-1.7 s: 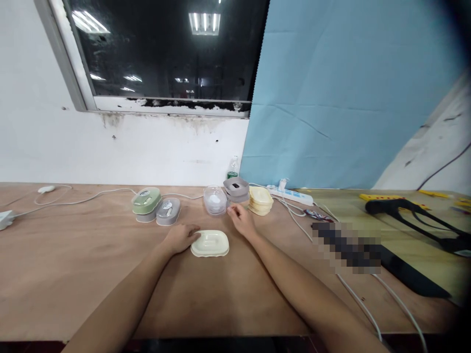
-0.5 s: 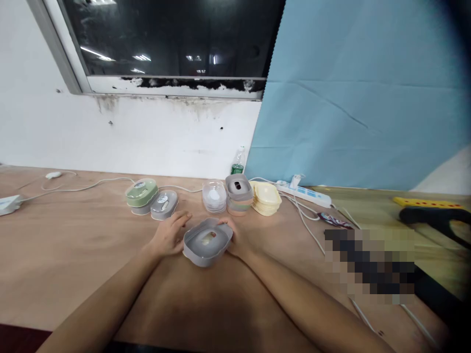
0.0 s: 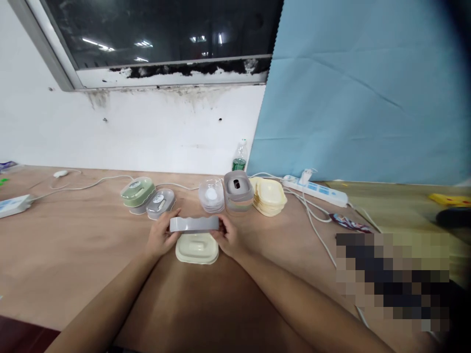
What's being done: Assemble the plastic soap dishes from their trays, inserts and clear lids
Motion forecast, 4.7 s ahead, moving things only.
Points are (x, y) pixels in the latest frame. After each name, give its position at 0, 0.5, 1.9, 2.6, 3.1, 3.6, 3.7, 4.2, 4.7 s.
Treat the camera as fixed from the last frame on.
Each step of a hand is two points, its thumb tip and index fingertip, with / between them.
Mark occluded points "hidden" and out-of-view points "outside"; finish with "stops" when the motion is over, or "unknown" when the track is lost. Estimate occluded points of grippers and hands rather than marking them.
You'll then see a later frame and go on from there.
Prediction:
cream soap dish tray: (197, 249) (197, 249) (190, 265) (185, 258) (185, 258) (185, 258) (185, 258) hidden hidden
grey slotted insert: (195, 225) (198, 231) (190, 254) (184, 248) (183, 250) (183, 250) (183, 250) (184, 261) (187, 260)
clear lid with sticker: (211, 193) (211, 193) (211, 193) (209, 193) (205, 199) (191, 233) (192, 240) (191, 248) (192, 249)
left hand: (180, 228)/(181, 211) (182, 231)/(185, 214) (186, 236)/(179, 239) (186, 236)/(188, 229) (178, 222)/(173, 203) (181, 226)/(185, 218) (183, 225)/(186, 226) (186, 256)/(192, 222) (181, 275)/(195, 227)
right hand: (212, 230)/(211, 219) (216, 221)/(224, 236) (208, 233)/(219, 247) (212, 212)/(216, 199) (213, 220)/(216, 213) (208, 224)/(216, 237) (207, 225)/(217, 241) (206, 227)/(217, 241) (208, 226)/(215, 237)

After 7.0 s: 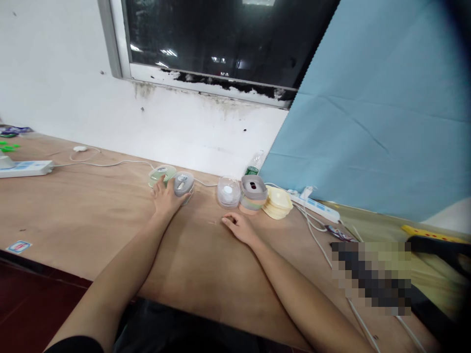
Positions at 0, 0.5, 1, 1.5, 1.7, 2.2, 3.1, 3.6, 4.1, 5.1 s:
cream soap dish tray: (279, 199) (278, 198) (294, 190) (213, 213) (212, 219) (215, 229) (213, 232) stops
grey slotted insert: (253, 186) (253, 186) (253, 186) (253, 186) (253, 186) (253, 185) (223, 207) (219, 216) (215, 225) (216, 227)
left hand: (189, 195)/(175, 179) (196, 199)/(190, 184) (206, 211)/(205, 200) (205, 209)/(203, 197) (205, 209)/(205, 205) (202, 223)/(208, 216) (206, 208)/(205, 191) (205, 208)/(197, 218) (204, 216)/(197, 224) (205, 216)/(198, 225)
right hand: (224, 219)/(223, 219) (272, 204)/(277, 200) (282, 203)/(284, 204) (229, 226)/(228, 220) (246, 209)/(248, 203) (249, 202)/(252, 196) (235, 221)/(236, 210) (235, 218)/(233, 209) (228, 217)/(229, 209) (236, 207)/(236, 204)

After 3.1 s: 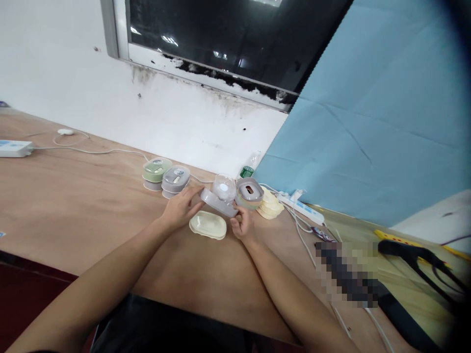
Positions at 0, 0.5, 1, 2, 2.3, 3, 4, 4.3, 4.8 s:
grey slotted insert: (219, 204) (214, 212) (209, 221) stops
clear lid with sticker: (224, 186) (224, 186) (224, 186) (225, 192) (227, 194) (211, 219) stops
left hand: (202, 204)/(202, 187) (201, 204)/(192, 214) (199, 212)/(191, 220) (200, 213)/(192, 220) (202, 210)/(195, 205) (203, 207)/(201, 209) (200, 209)/(204, 206) (198, 210)/(202, 206) (198, 233)/(206, 203)
right hand: (230, 218)/(231, 208) (230, 216)/(228, 207) (223, 214)/(224, 207) (231, 204)/(231, 201) (236, 207)/(240, 201) (224, 217)/(234, 225) (221, 218)/(232, 224) (221, 217)/(231, 223) (226, 212)/(231, 222)

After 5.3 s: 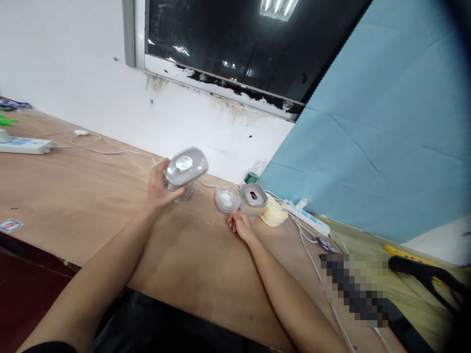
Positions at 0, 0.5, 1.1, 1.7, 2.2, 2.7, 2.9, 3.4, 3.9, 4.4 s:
grey slotted insert: (186, 169) (160, 166) (165, 166) stops
clear lid with sticker: (185, 165) (160, 162) (165, 162) stops
cream soap dish tray: (274, 210) (274, 210) (274, 210) (274, 206) (279, 200) (230, 200) (213, 210) (211, 233) (217, 246) (217, 246)
grey slotted insert: (254, 196) (254, 196) (254, 196) (254, 196) (254, 196) (254, 196) (254, 196) (254, 196) (254, 190) (217, 216)
left hand: (184, 186)/(168, 160) (166, 176)/(142, 161) (169, 176)/(150, 163) (185, 185)/(178, 171) (204, 207)/(207, 198) (206, 209)/(201, 180) (206, 210)/(205, 186) (205, 220)/(205, 217) (207, 218)/(208, 198) (209, 213)/(208, 196)
right hand: (234, 210)/(230, 222) (230, 212)/(227, 222) (246, 211)/(243, 218) (269, 212)/(275, 208) (278, 211)/(278, 211) (238, 219)/(237, 217) (225, 226)/(224, 225) (254, 207)/(260, 200) (257, 213)/(258, 208) (237, 225)/(235, 222)

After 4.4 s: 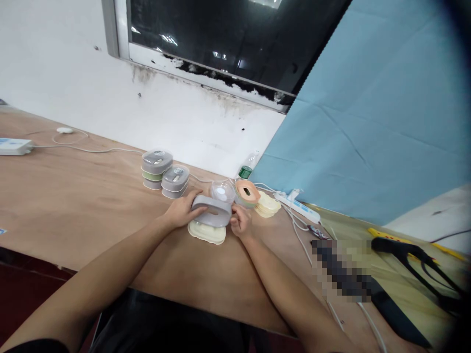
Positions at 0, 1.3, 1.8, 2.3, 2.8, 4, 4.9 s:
cream soap dish tray: (207, 231) (207, 231) (207, 231) (207, 231) (213, 239) hidden hidden
grey slotted insert: (212, 210) (207, 226) (213, 223) (211, 229) (214, 231) (207, 219) (208, 222)
clear lid with sticker: (222, 190) (222, 190) (222, 190) (222, 190) (222, 190) (222, 190) (210, 212)
left hand: (204, 208)/(202, 191) (202, 213)/(200, 211) (205, 208)/(206, 205) (205, 211)/(207, 213) (208, 215)/(208, 216) (201, 229)/(204, 203) (197, 205)/(197, 198)
right hand: (232, 217)/(230, 215) (220, 216)/(226, 225) (234, 205)/(229, 213) (220, 217)/(222, 219) (224, 221)/(225, 221) (228, 204)/(232, 203) (220, 213)/(218, 209)

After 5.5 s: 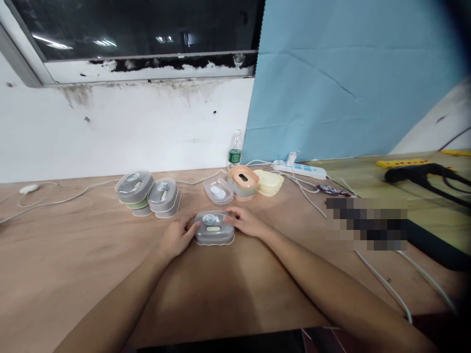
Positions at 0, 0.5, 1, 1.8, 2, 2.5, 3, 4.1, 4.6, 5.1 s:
grey slotted insert: (214, 230) (214, 230) (212, 230) (158, 192) stops
clear lid with sticker: (213, 224) (213, 224) (212, 225) (157, 188) stops
cream soap dish tray: (269, 180) (269, 180) (269, 180) (269, 180) (269, 180) (267, 179) (269, 180) (221, 224) (228, 236) (216, 230)
left hand: (199, 222)/(200, 215) (199, 223)/(202, 216) (205, 248)/(207, 215) (171, 201)/(146, 187) (171, 199)/(143, 184) (167, 207)/(156, 194) (195, 229)/(199, 225) (203, 237)/(202, 223) (219, 264)/(220, 240) (200, 230)/(199, 208)
right hand: (223, 218)/(221, 215) (223, 221)/(221, 216) (225, 215)/(221, 214) (228, 207)/(223, 212) (229, 207)/(223, 212) (280, 183)/(278, 184) (268, 190)/(272, 187) (228, 211)/(232, 215) (247, 193)/(250, 185) (238, 201)/(248, 194)

